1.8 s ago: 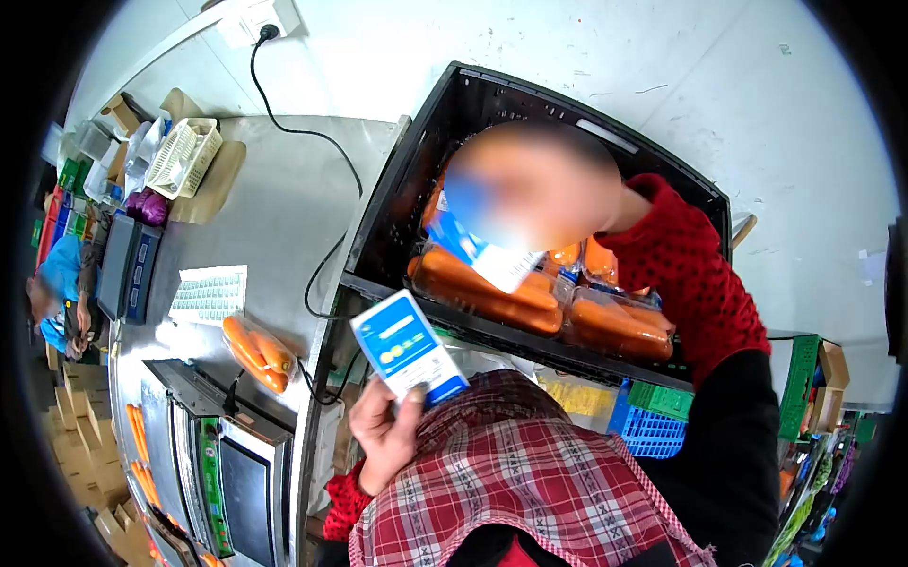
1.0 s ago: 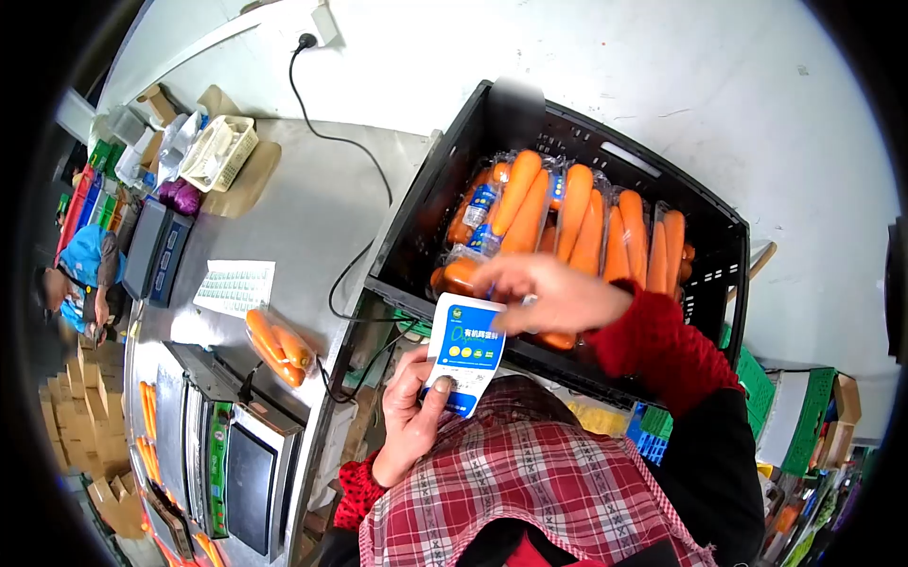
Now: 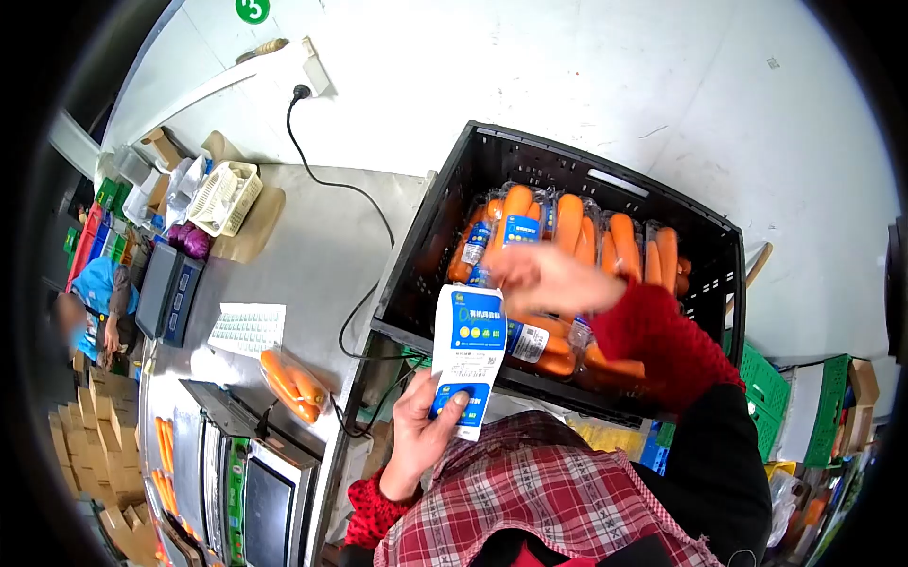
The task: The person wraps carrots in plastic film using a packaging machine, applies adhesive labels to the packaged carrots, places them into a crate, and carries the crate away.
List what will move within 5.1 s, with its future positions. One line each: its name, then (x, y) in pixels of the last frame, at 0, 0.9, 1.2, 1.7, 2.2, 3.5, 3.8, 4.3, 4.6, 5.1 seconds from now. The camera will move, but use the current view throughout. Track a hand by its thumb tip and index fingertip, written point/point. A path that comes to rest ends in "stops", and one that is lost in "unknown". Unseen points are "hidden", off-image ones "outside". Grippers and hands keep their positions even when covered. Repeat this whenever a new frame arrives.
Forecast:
strip of blue and white labels: (467, 360) (522, 365) (536, 377) (595, 386) (574, 369) (657, 405) (633, 375) (591, 371) (589, 345) (592, 398)
blue and white adhesive label: hidden hidden (549, 370) (645, 250) (626, 261) stops
blue and white adhesive label: hidden hidden hidden hidden hidden (691, 286) (671, 284) stops
left hand: (466, 397)/(463, 377) (514, 386)/(514, 369) (535, 395)/(535, 375) (568, 415)/(561, 412) (542, 404)/(541, 400) (618, 426)/(621, 416) (598, 383)/(588, 374) (556, 324)/(566, 330) (571, 345)/(573, 328) (575, 397)/(571, 389)
right hand: (502, 311)/(489, 274) (585, 244)/(597, 210) (565, 373)/(560, 345) (647, 244)/(649, 230) (621, 256)/(632, 245) (697, 271)/(701, 262) (674, 275)/(689, 246) (617, 356)/(635, 348) (593, 366)/(607, 362) (599, 384)/(598, 362)

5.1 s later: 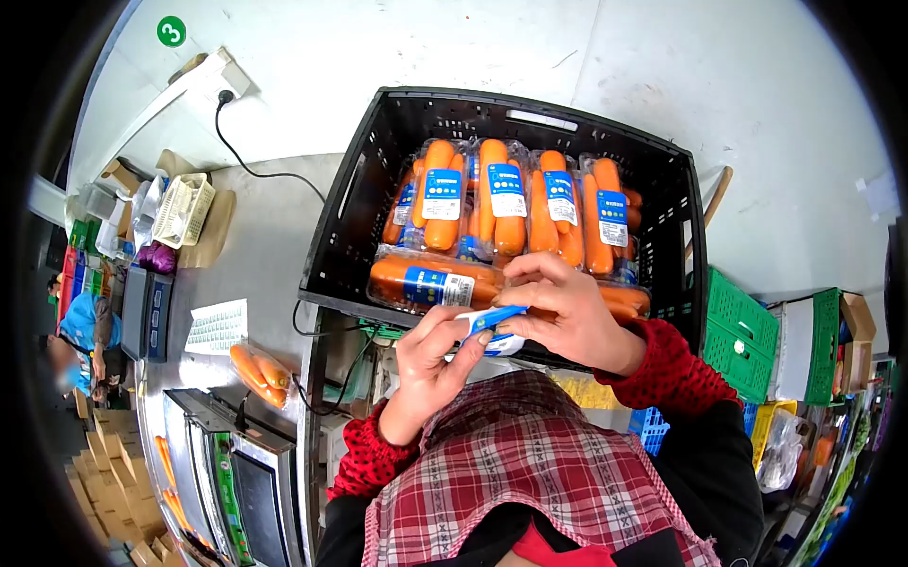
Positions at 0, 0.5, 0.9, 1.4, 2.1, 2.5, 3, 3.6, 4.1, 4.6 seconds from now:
strip of blue and white labels: (490, 337) (470, 310) (477, 322) (449, 347) (306, 419) (340, 376) (329, 387) stops
sheet of small green stickers: (217, 327) (217, 327) (217, 327) (217, 327) (217, 327) (217, 327) (217, 327) (205, 272) (230, 382) (237, 398)
blue and white adhesive label: (497, 319) (611, 296) (591, 309) hidden hidden hidden hidden hidden hidden hidden
left hand: (486, 340)/(476, 331) (462, 351)/(454, 353) (468, 359)/(457, 359) (438, 384)/(431, 365) (301, 409)/(317, 412) (332, 377)/(339, 383) (217, 337)/(221, 344) (207, 335)/(201, 334) (201, 424)/(166, 416) (206, 435)/(195, 431)
right hand: (508, 324)/(501, 298) (611, 303)/(598, 280) (596, 303)/(582, 275) (476, 339)/(459, 303) (273, 406)/(267, 399) (276, 368)/(269, 355) (281, 363)/(275, 351) (246, 364)/(225, 352) (266, 357)/(249, 350) (272, 373)/(256, 364)

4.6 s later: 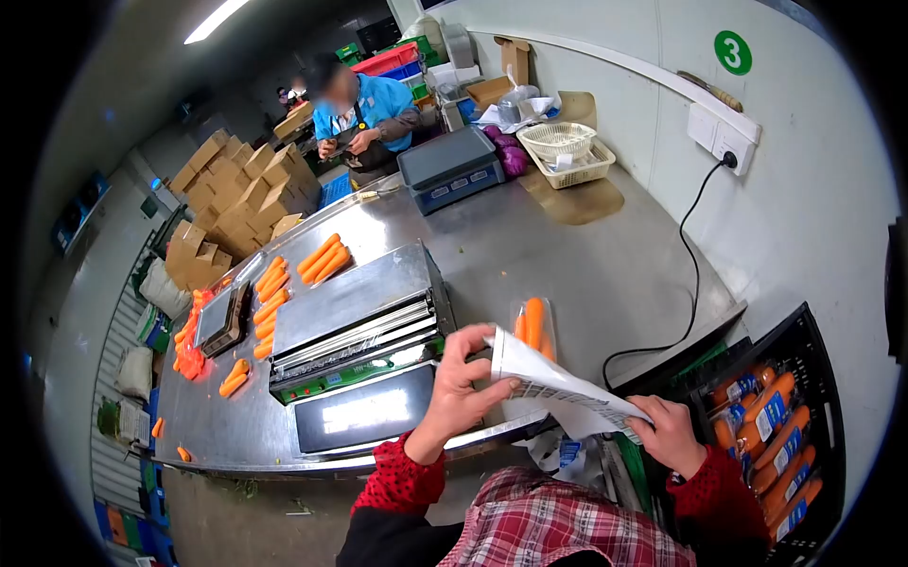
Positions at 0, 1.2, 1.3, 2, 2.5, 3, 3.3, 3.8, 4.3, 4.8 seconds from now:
sheet of small green stickers: (567, 390) (576, 426) (582, 423) (644, 443) (670, 453) (704, 474) (690, 488) (689, 493) (675, 487) (683, 484)
left hand: (515, 385)/(511, 369) (548, 383)/(540, 379) (548, 376)/(540, 371) (630, 369)/(625, 361) (697, 373)/(686, 370) (757, 390)/(748, 392) (743, 410)/(733, 408) (732, 414)/(726, 413) (705, 408)/(701, 406) (705, 408)/(695, 409)
right hand: (631, 420)/(633, 402) (614, 440)/(622, 422) (620, 433)/(630, 412) (689, 444)/(698, 413) (711, 422)/(719, 412) (753, 461)/(764, 454) (824, 510)/(819, 510) (805, 522)/(805, 527) (810, 476)/(816, 476) (803, 438)/(814, 435)

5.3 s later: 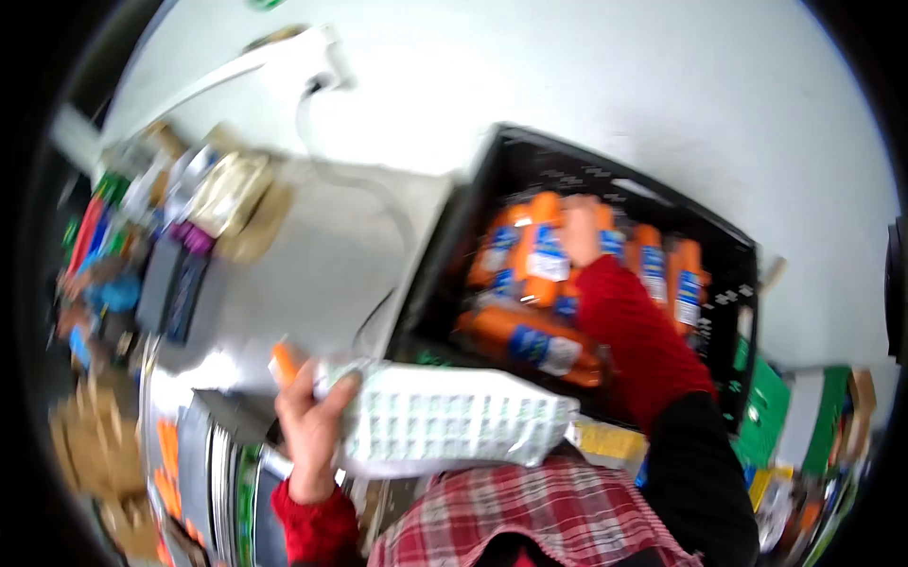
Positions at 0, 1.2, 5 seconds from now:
sheet of small green stickers: (447, 417) (373, 420) hidden
left hand: (351, 377)/(349, 376) (272, 395)/(285, 410) unknown
right hand: (564, 224)/(565, 205) (516, 322)/(523, 317) unknown

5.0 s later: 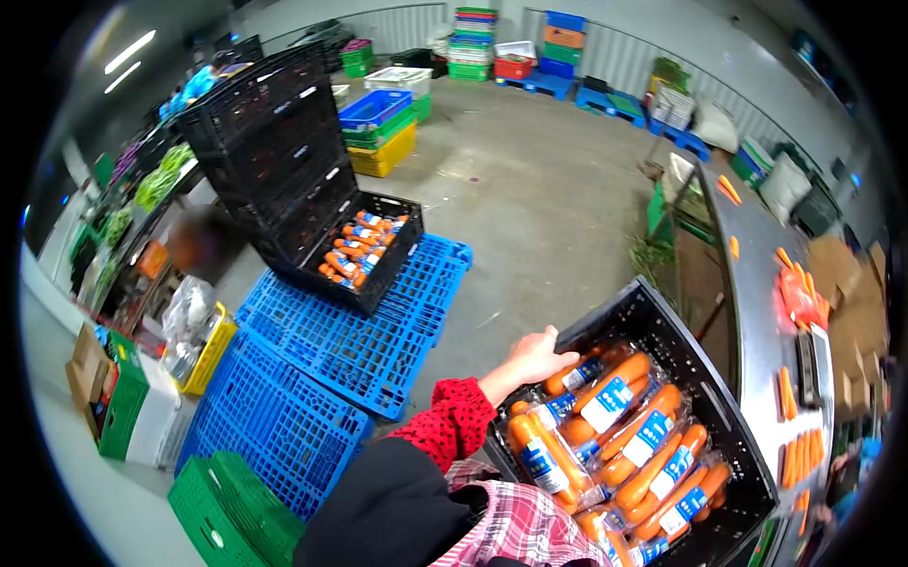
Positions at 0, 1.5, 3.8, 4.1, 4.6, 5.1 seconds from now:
black crate of packaged carrots: hidden (340, 188) hidden hidden (317, 295) (317, 295)

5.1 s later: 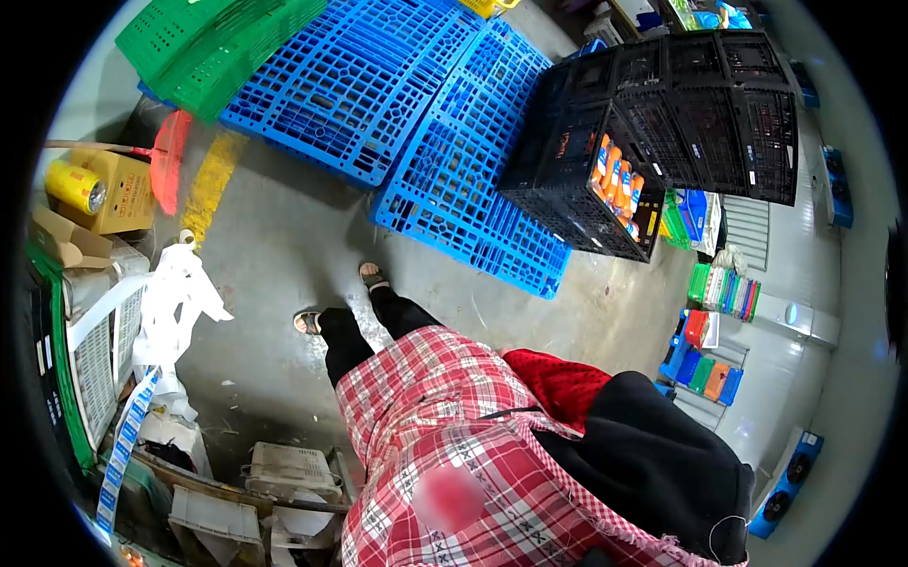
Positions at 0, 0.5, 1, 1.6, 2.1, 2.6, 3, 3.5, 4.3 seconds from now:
empty black folding crate: hidden hidden hidden hidden hidden (140, 363) (190, 427) (231, 357) (226, 362)
left hand: (365, 485)/(368, 482) (361, 481)/(364, 476) (248, 494)/(258, 489) (129, 484)/(134, 479) unknown
right hand: (482, 364)/(486, 365) (389, 298)/(408, 289) (59, 380)/(60, 372) unknown

